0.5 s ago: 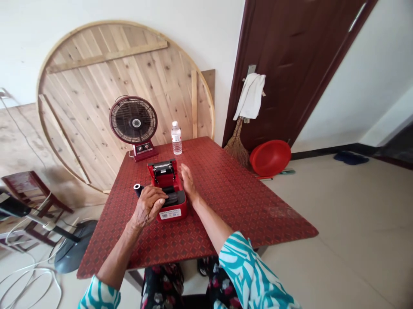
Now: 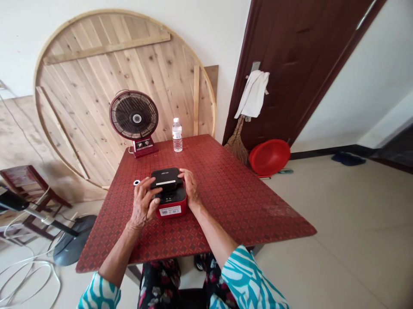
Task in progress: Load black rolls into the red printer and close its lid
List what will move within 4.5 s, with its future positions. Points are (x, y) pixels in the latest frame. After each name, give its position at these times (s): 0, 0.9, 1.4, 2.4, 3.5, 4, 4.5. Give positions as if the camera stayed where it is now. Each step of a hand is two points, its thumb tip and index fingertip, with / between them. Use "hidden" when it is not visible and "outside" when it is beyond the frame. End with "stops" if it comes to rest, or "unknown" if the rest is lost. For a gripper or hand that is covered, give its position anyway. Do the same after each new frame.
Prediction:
left hand: (157, 198)/(161, 190) (140, 192)/(141, 184) (152, 194)/(152, 184) (154, 196)/(152, 184) (166, 186)/(170, 188) (164, 187)/(169, 182) (158, 181)/(160, 171)

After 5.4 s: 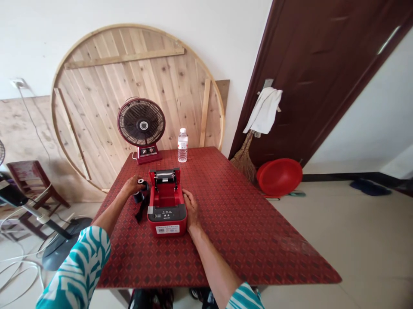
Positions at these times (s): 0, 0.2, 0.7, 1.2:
black roll with white core: (139, 197) (139, 197) (129, 197) (166, 196)
left hand: (144, 185)/(142, 179) (137, 183)/(136, 178) (131, 191)/(131, 185) (165, 198)/(171, 193)

